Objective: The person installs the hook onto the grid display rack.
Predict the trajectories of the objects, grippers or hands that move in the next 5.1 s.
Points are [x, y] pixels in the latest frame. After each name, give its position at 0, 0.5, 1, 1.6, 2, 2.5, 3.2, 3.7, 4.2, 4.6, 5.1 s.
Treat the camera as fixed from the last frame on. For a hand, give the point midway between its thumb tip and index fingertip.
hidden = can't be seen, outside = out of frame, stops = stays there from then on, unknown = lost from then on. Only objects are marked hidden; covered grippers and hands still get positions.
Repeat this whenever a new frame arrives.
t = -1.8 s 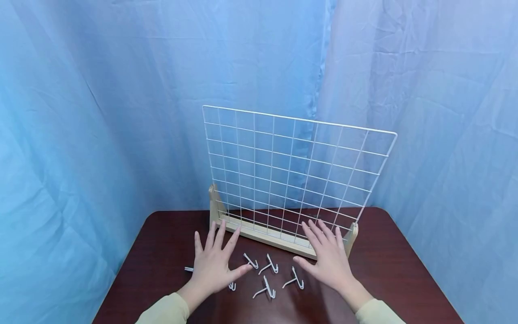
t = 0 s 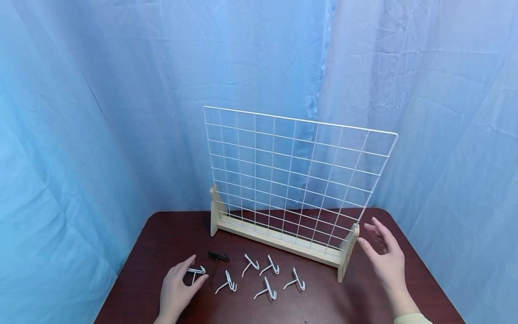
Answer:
left hand: [206, 264] [203, 270] [200, 273] [198, 274] [198, 276] [198, 277] [198, 279] [198, 279] [194, 278] [192, 275] [194, 271]
right hand: [370, 228] [367, 226] [362, 224] stops

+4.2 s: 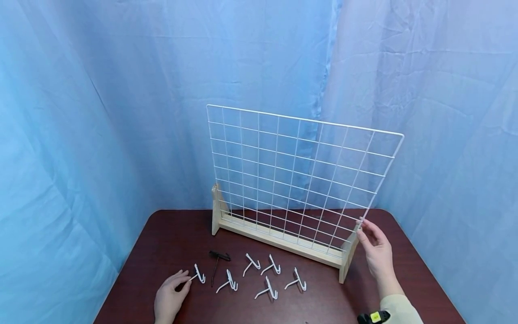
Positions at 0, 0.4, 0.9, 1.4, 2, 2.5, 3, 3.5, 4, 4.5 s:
white metal hook: [198, 274] [198, 274] [195, 275] [198, 272] [204, 265] [211, 251] [222, 237] [231, 217] [238, 195] [243, 180]
left hand: [195, 276] [193, 273] [195, 270] [198, 266] [204, 259] [211, 246] [222, 234] [231, 214] [238, 193] [244, 178]

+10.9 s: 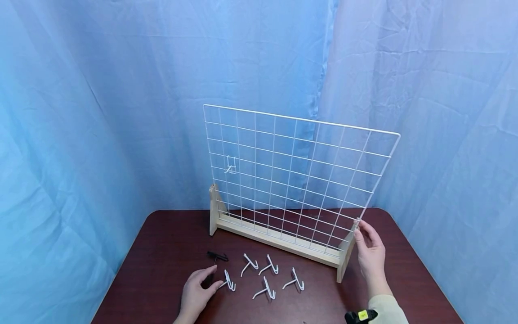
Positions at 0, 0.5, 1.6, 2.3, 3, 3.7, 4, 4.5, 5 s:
left hand: [224, 272] [227, 279] [227, 282] [226, 283] [228, 276] [229, 271] stops

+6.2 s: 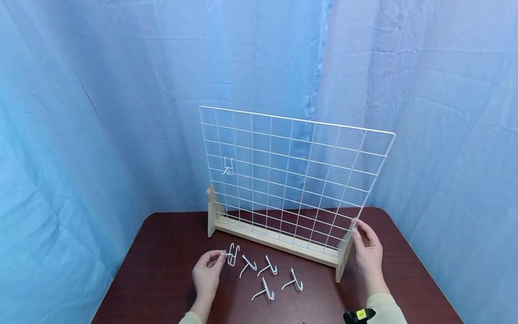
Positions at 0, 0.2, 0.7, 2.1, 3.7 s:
white metal hook: [232, 255] [234, 250] [240, 235] [240, 185] hidden
left hand: [229, 251] [231, 247] [237, 234] [237, 185] unknown

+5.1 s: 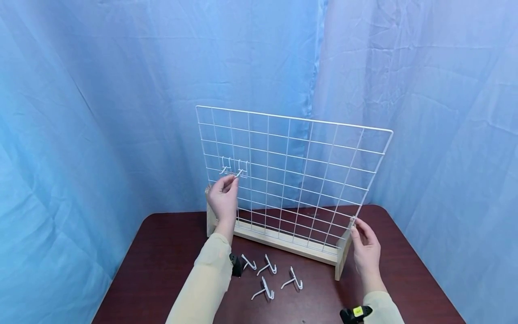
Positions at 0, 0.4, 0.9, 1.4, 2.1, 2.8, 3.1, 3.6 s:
left hand: [241, 176] [239, 187] [238, 202] [237, 217] [237, 237] [243, 252] [245, 256] [248, 261]

